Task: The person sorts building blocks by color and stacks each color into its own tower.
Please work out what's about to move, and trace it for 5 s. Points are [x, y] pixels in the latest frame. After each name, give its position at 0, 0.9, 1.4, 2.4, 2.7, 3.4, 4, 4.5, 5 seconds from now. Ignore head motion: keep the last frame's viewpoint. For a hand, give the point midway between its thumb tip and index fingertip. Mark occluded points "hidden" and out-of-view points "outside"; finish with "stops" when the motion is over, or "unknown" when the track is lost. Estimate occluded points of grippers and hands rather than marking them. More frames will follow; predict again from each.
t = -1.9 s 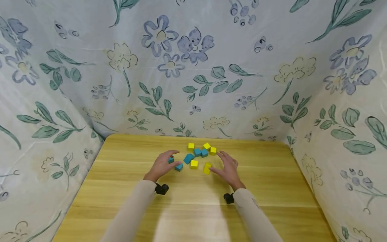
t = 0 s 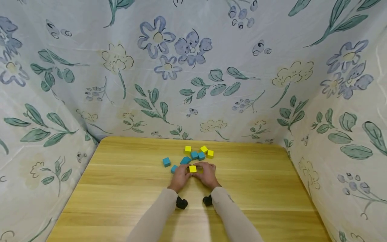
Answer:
yellow cube: [193, 169] [170, 178] [166, 182] stops
left hand: [194, 170] [172, 178] [167, 183] stops
right hand: [196, 170] [174, 179] [169, 184] [170, 183] [180, 178] [209, 158] [216, 154] stops

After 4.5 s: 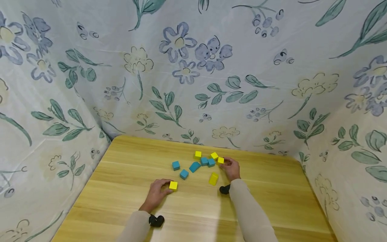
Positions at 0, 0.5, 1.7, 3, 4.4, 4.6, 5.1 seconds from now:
yellow cube: [221, 161] [220, 161] [217, 167] [186, 184] [181, 185] stops
right hand: [225, 163] [224, 163] [220, 169] [189, 187] [184, 187] [184, 187] [187, 187]

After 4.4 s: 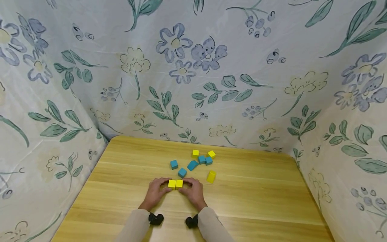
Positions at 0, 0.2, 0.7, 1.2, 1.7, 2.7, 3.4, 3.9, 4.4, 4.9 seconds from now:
yellow cube: [212, 154] [212, 154] [212, 154] [212, 154] [212, 154] [212, 154] [213, 155] [215, 158] [217, 160] [215, 162]
right hand: [182, 186] [182, 185] [186, 185] [205, 174] [219, 158] [217, 155] [217, 157] [219, 160] [221, 161] [220, 163]

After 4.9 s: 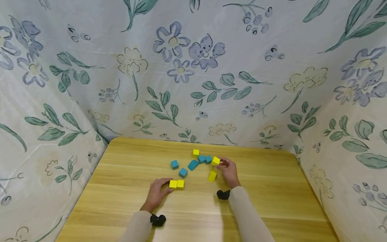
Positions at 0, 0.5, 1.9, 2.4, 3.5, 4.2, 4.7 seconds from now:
yellow cube: [216, 161] [209, 166] [181, 179] [175, 180] stops
right hand: [220, 162] [212, 167] [185, 180] [179, 181] [177, 182] [184, 178] [202, 160]

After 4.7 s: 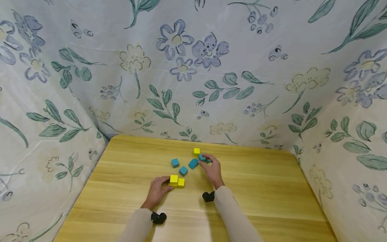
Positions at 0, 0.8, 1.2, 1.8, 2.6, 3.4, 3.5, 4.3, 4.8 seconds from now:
yellow cube: [197, 151] [197, 151] [196, 152] [196, 152] [197, 149] [193, 165] [193, 167] [185, 179] [182, 180]
right hand: [203, 159] [200, 152] [199, 153] [199, 153] [200, 149] [196, 165] [195, 167] [188, 180] [185, 180]

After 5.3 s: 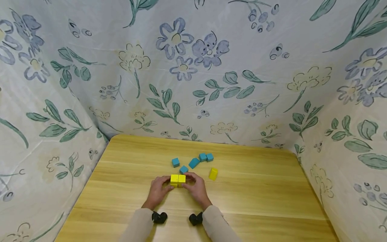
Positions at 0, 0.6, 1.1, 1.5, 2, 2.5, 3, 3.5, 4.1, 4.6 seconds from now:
yellow triangular block: [213, 173] [213, 173] [213, 173] [213, 173] [213, 173] [213, 174] [212, 175] [211, 177] [207, 180] [205, 182]
right hand: [185, 179] [185, 179] [196, 178] [221, 171] [222, 173] [218, 174] [217, 174] [215, 178] [212, 181] [210, 183]

